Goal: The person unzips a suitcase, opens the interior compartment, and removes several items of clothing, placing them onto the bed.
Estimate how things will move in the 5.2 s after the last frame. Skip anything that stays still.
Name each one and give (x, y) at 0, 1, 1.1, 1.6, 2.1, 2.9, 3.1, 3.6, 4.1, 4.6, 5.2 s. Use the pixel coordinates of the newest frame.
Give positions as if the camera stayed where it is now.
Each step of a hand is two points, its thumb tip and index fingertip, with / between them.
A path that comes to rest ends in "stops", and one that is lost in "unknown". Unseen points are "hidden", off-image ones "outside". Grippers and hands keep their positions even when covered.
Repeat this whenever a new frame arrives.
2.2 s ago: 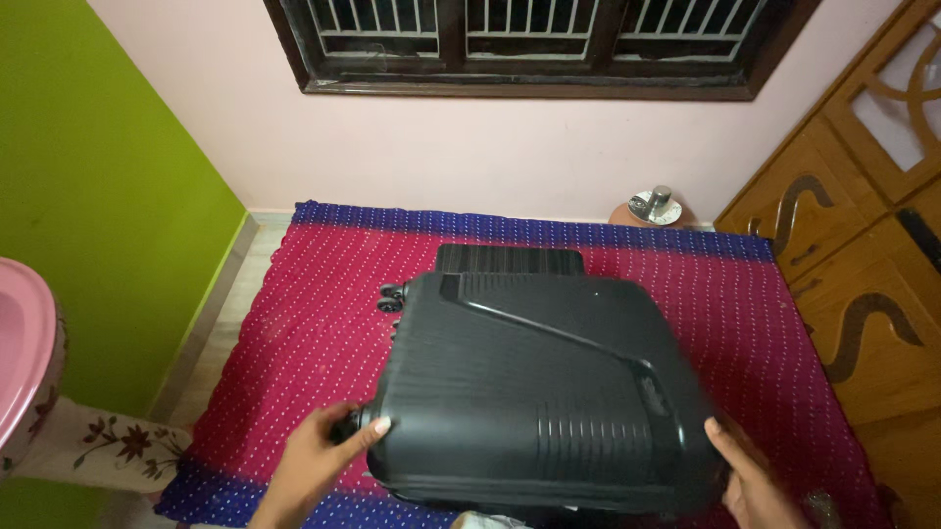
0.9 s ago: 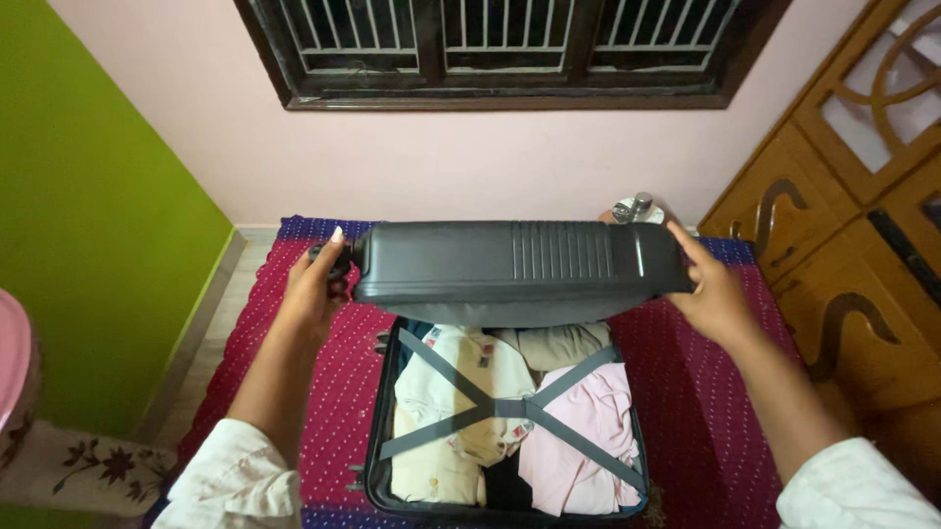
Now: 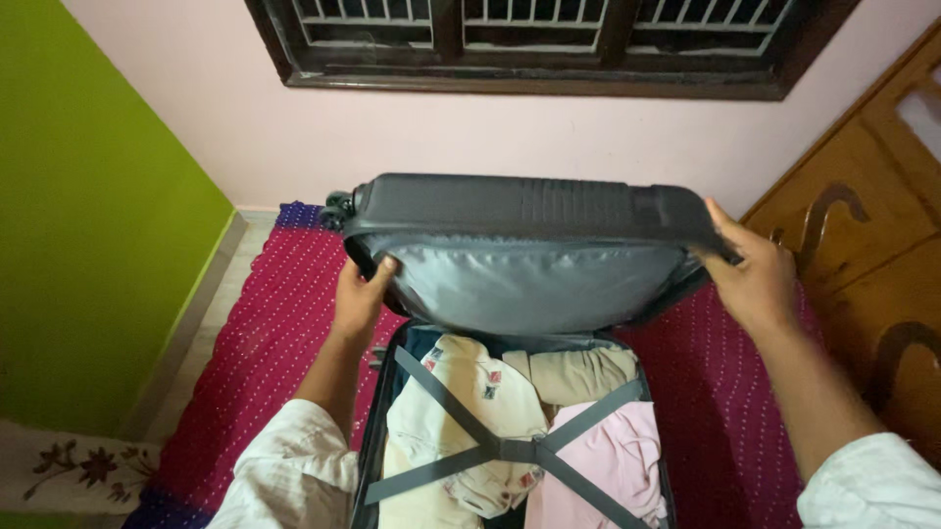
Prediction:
left hand: (390, 262)/(386, 253) (439, 266)/(399, 229) (445, 272)/(409, 232) (462, 277)/(435, 238) (465, 280)/(438, 243) (461, 281)/(433, 247) (455, 290)/(430, 254) (452, 333)/(424, 295) (448, 376)/(427, 334) (446, 436)/(423, 386) (446, 476)/(424, 430)
right hand: (695, 252)/(712, 199) (625, 258)/(639, 233) (612, 259)/(623, 236) (589, 263)/(615, 238) (582, 269)/(614, 242) (583, 294)/(614, 258) (585, 313)/(615, 273) (582, 352)/(614, 316) (588, 394)/(614, 352) (591, 437)/(621, 391) (576, 476)/(593, 421)

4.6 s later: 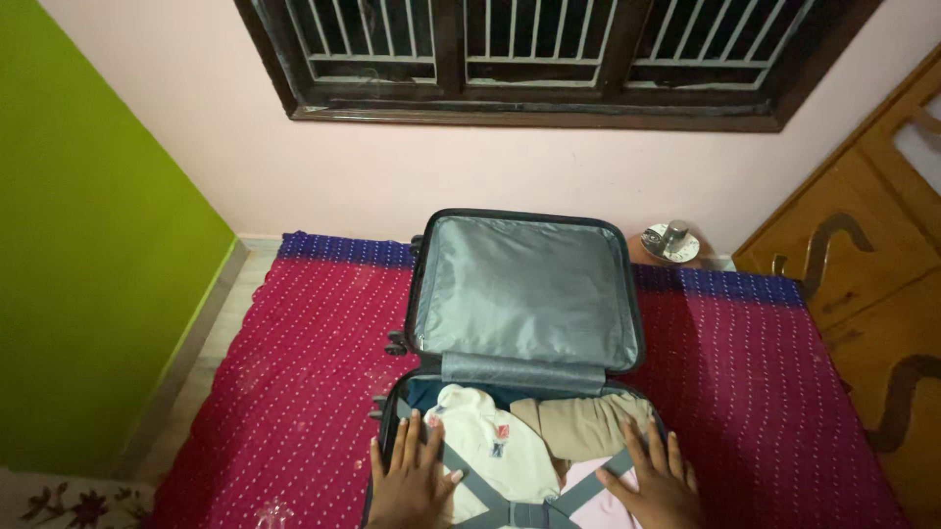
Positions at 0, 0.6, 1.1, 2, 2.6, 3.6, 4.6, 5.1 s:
grey buckle strap: (490, 503) (490, 503) (466, 482) (473, 499) (475, 508) (450, 485) (333, 489) (379, 469)
grey buckle strap: (570, 503) (570, 503) (573, 496) (565, 519) outside (602, 508) outside (660, 439)
left hand: (457, 472)/(433, 421) (458, 514)/(435, 467) outside/(522, 496) outside/(511, 515) outside (480, 523)/(466, 490) (317, 480)/(327, 485) (326, 482)/(325, 478)
right hand: (601, 470)/(630, 422) (587, 512)/(603, 455) outside/(538, 490) outside/(551, 511) outside/(546, 524) (585, 515)/(596, 491) (716, 514)/(722, 508) outside/(734, 524)

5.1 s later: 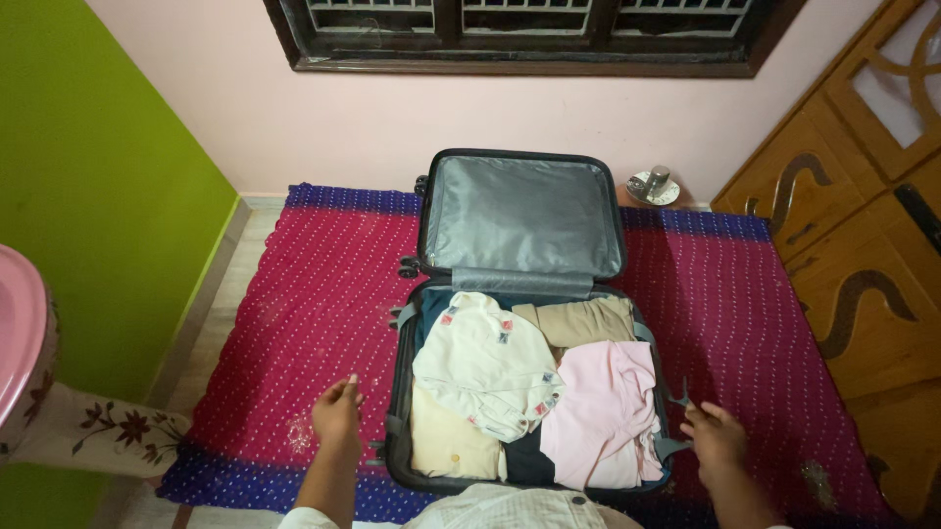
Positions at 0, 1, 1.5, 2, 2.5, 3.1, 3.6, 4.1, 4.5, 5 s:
left hand: (355, 381)/(353, 381) (417, 333)/(398, 314) (442, 284)/(418, 261) (464, 278)/(425, 250) (463, 283)/(424, 250) (467, 282)/(416, 246) (465, 279)/(434, 244) stops
right hand: (687, 405)/(698, 400) (616, 391)/(663, 352) (574, 351)/(594, 314) (501, 272)/(497, 245) (446, 265)/(433, 253) (436, 267)/(431, 264) (438, 226)/(442, 225) (442, 196)/(445, 197) (442, 176)/(446, 175) (450, 148)/(454, 149)

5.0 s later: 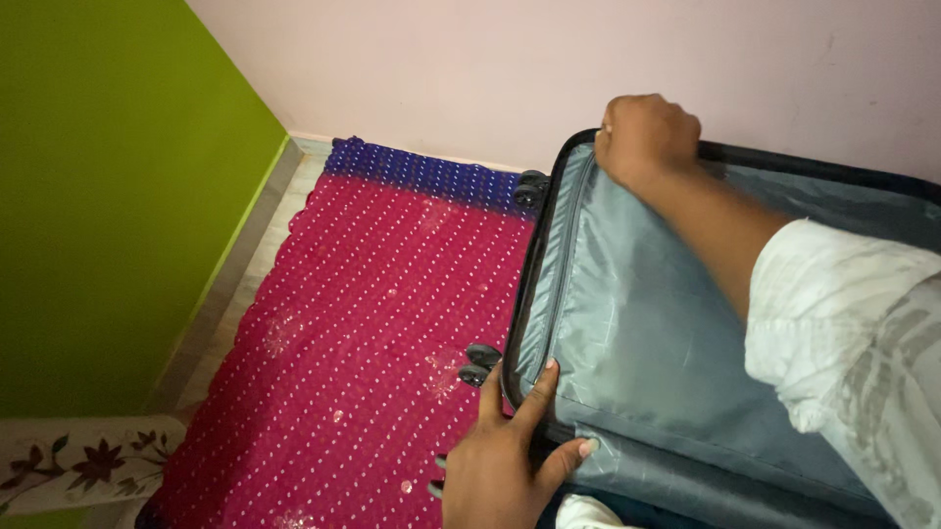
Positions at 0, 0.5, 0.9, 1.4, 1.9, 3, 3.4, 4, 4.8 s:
right hand: (605, 135)/(612, 136) (640, 140)/(659, 135) (711, 168)/(731, 162) (812, 202)/(845, 200) (885, 201)/(920, 204) outside outside outside outside

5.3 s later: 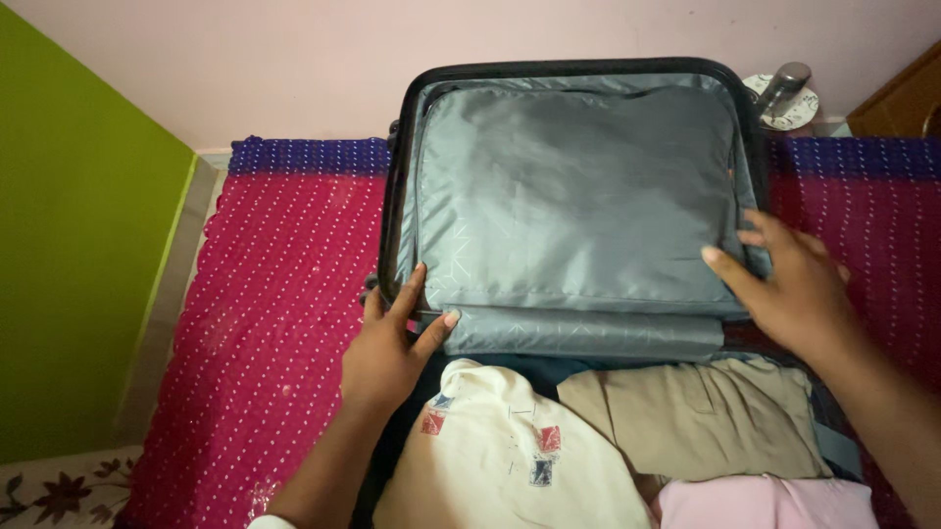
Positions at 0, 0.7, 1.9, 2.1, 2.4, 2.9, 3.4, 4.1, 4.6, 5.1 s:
grey zippered divider flap: (576, 200) (583, 218) (578, 366) (582, 366) (573, 349) (574, 341) (596, 338) (609, 327) (595, 319) (591, 290)
left hand: (456, 320)/(418, 265) (456, 324)/(416, 266) (448, 343)/(417, 274) (438, 343)/(419, 310) (407, 310)/(418, 324) (390, 308)/(382, 349) (470, 404)/(483, 344) (508, 339)/(487, 281) (478, 363)/(511, 321) (509, 280)/(490, 239)
right hand: (710, 259)/(757, 212) (685, 307)/(713, 240) (658, 427)/(641, 385) (694, 366)/(726, 304) (707, 327)/(718, 300) (679, 381)/(712, 349) (709, 347)/(706, 334) (686, 319)/(703, 273) (704, 368)/(699, 327) (693, 301)/(723, 244)

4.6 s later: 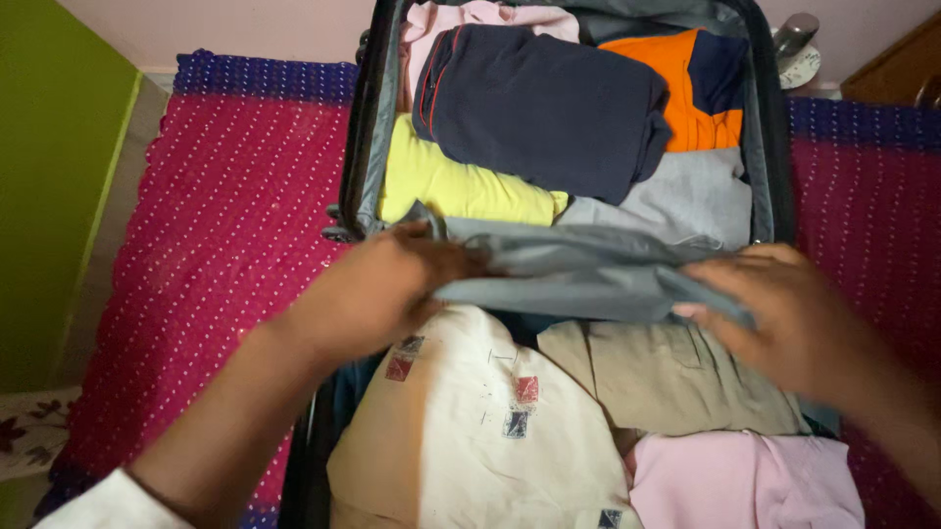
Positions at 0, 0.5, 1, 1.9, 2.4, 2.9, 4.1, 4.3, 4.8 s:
grey zippered divider flap: (573, 272) (572, 243) (569, 257) (568, 251) (554, 249) stops
white shirt with stamp prints: (478, 429) (478, 429) (478, 429) (478, 429) (478, 429) (478, 429) (470, 454) (477, 457) (478, 500)
left hand: (450, 306)/(488, 263) (488, 218)/(470, 171) (492, 261)/(489, 203) (500, 297)/(504, 231) (472, 382)/(454, 302) (449, 459)/(400, 395) (422, 460)/(355, 390) (429, 463)/(373, 415) (405, 501)/(401, 430)
right hand: (685, 321)/(684, 279) (681, 251)/(720, 191) (666, 280)/(676, 224) (648, 312)/(663, 229) (686, 435)/(701, 332) (648, 507)/(661, 415) (533, 464)/(580, 393) (529, 471)/(580, 399) (532, 516)/(543, 460)

